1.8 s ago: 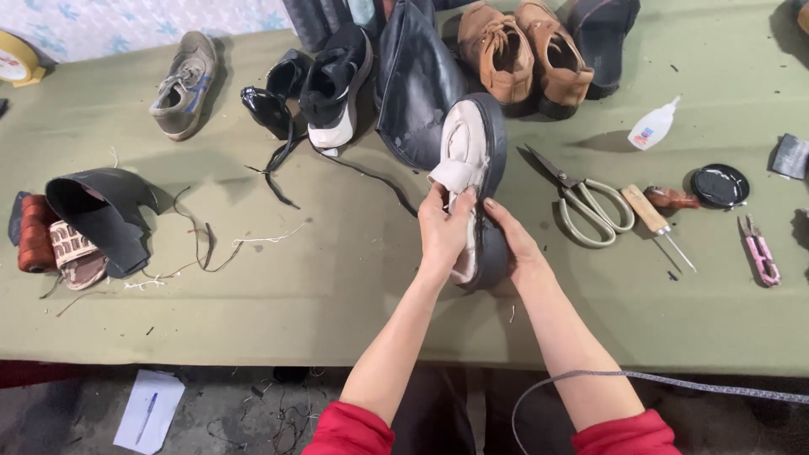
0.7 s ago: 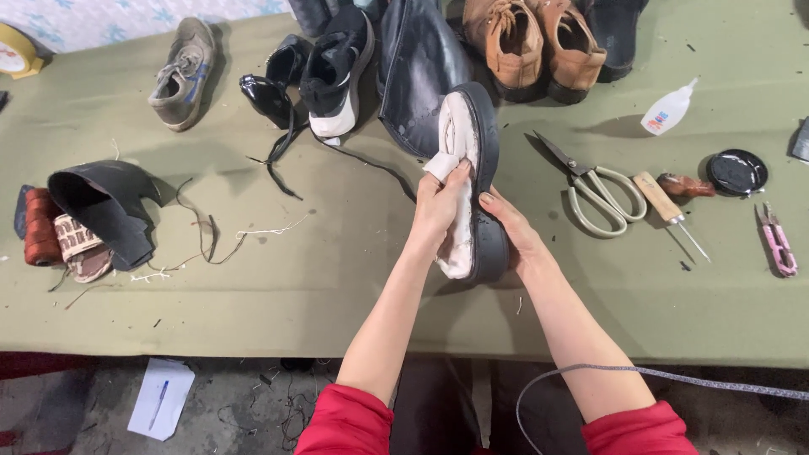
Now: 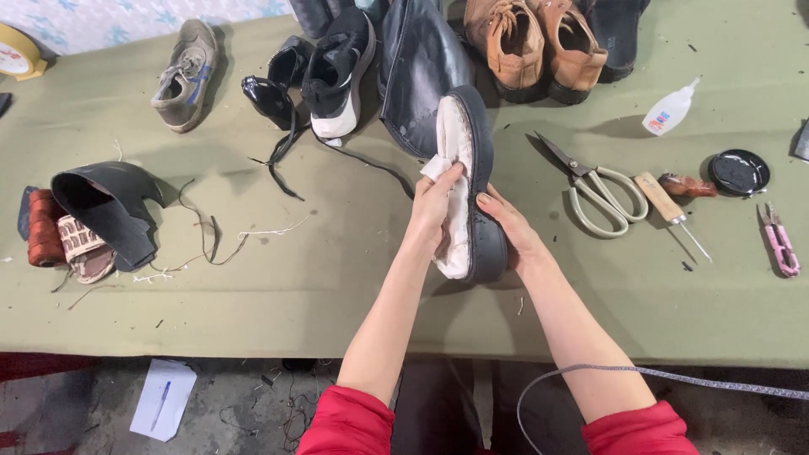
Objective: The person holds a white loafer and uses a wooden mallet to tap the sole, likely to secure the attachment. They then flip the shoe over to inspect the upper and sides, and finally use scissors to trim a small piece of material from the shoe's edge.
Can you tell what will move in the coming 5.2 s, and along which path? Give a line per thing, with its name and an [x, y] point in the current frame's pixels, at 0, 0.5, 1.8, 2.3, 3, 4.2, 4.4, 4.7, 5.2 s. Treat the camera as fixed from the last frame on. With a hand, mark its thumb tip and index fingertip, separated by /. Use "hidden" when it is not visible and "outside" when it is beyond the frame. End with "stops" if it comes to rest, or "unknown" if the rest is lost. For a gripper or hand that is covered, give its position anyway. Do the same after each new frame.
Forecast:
white loafer with black sole: [465, 183] [480, 177] [503, 169] [503, 170] [499, 165] [491, 171] [489, 171] [483, 167] [478, 168]
left hand: [465, 162]/[465, 170] [463, 191]/[466, 167] [473, 220]/[461, 197] [460, 220]/[464, 202] [470, 215]/[467, 217] [494, 216]/[477, 218] [493, 214]/[476, 211] [482, 211]/[470, 207] [473, 201]/[464, 201]
right hand: [478, 196]/[471, 174] [499, 178]/[482, 182] [512, 156]/[487, 167] [507, 161]/[487, 166] [504, 177]/[496, 164] [523, 165]/[479, 167] [529, 168]/[486, 164] [505, 181]/[495, 158] [491, 189]/[495, 155]

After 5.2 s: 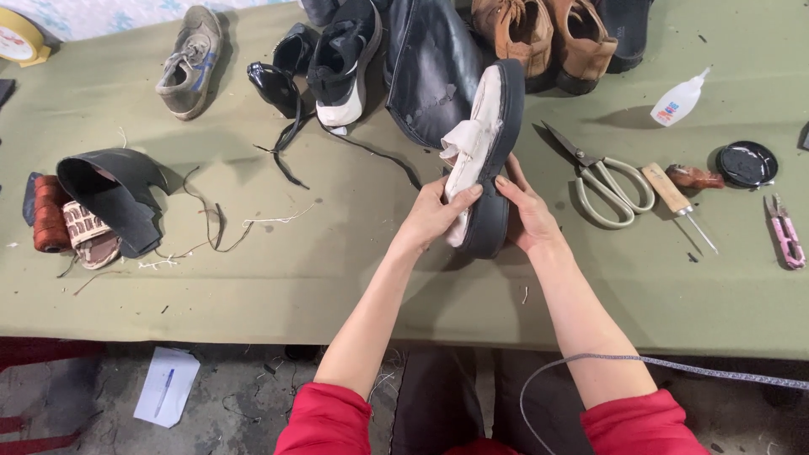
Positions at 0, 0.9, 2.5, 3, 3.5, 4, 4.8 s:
white loafer with black sole: [487, 157] [480, 148] [480, 201] [494, 207] stops
left hand: [482, 189]/[472, 190] [468, 169]/[464, 176] [480, 144]/[477, 147] [493, 154]/[493, 159] [488, 155]/[489, 158] [525, 170]/[512, 151] [501, 175]/[503, 159]
right hand: [500, 179]/[504, 145] [543, 167]/[501, 138] [508, 183]/[527, 174] [528, 160]/[510, 166] [526, 174]/[506, 170] [524, 185]/[514, 171] [524, 190]/[512, 172]

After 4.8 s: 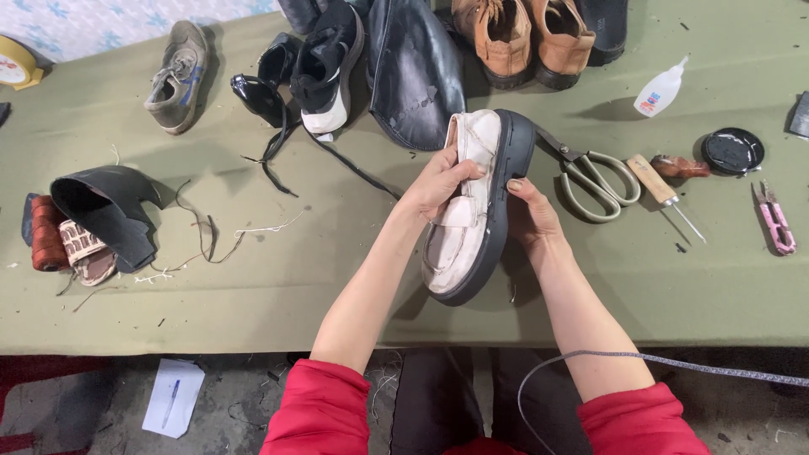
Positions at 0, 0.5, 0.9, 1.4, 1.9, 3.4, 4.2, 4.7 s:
white loafer with black sole: [478, 205] [479, 205] [482, 207] [477, 205] [491, 143] [420, 182] [416, 171] [417, 170]
left hand: [484, 174]/[485, 158] [490, 169]/[492, 150] [493, 160]/[497, 154] [495, 132]/[493, 133] [481, 179]/[487, 157] [468, 199]/[471, 215] [452, 175]/[452, 178] [446, 174]/[450, 180]
right hand: [509, 187]/[496, 169] [514, 181]/[496, 166] [519, 179]/[499, 165] [512, 176]/[496, 170] [557, 150]/[525, 138] [484, 169]/[510, 129] [450, 174]/[451, 168] [444, 173]/[443, 171]

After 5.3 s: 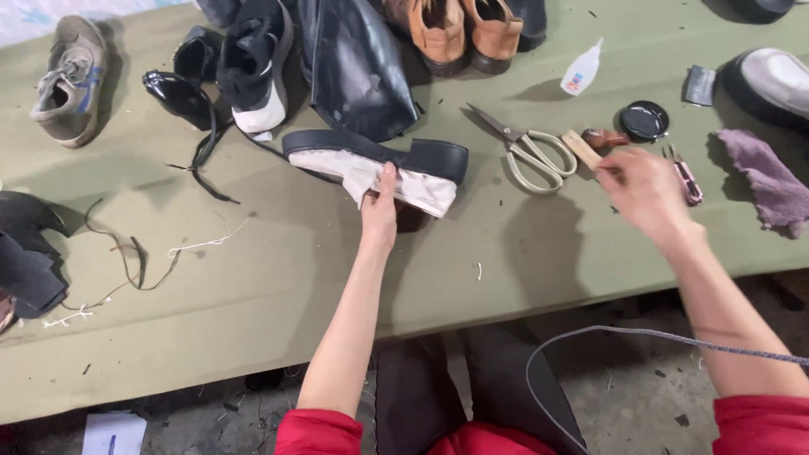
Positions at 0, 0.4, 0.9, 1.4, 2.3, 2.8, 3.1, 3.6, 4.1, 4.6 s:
pink thread snips: [685, 177] [685, 177] [677, 169] [616, 153] [402, 165] [402, 164] [403, 164] [417, 173] [407, 175] [537, 195]
left hand: [391, 167]/[389, 167] [394, 170]/[389, 174] [395, 168]/[387, 173] [389, 171]/[394, 174] [391, 165]/[404, 185] [387, 162]/[403, 180] [391, 168]/[405, 184] [390, 181]/[406, 200] [390, 178]/[404, 208] [403, 185]/[405, 188]
right hand: [598, 171]/[597, 168] [543, 184]/[555, 177] [660, 172]/[681, 172] [616, 171]/[618, 150] [412, 173]/[401, 155] [411, 171]/[402, 154] [412, 171]/[400, 153] [412, 183]/[406, 160] [412, 176]/[406, 160] [530, 197]/[529, 169]

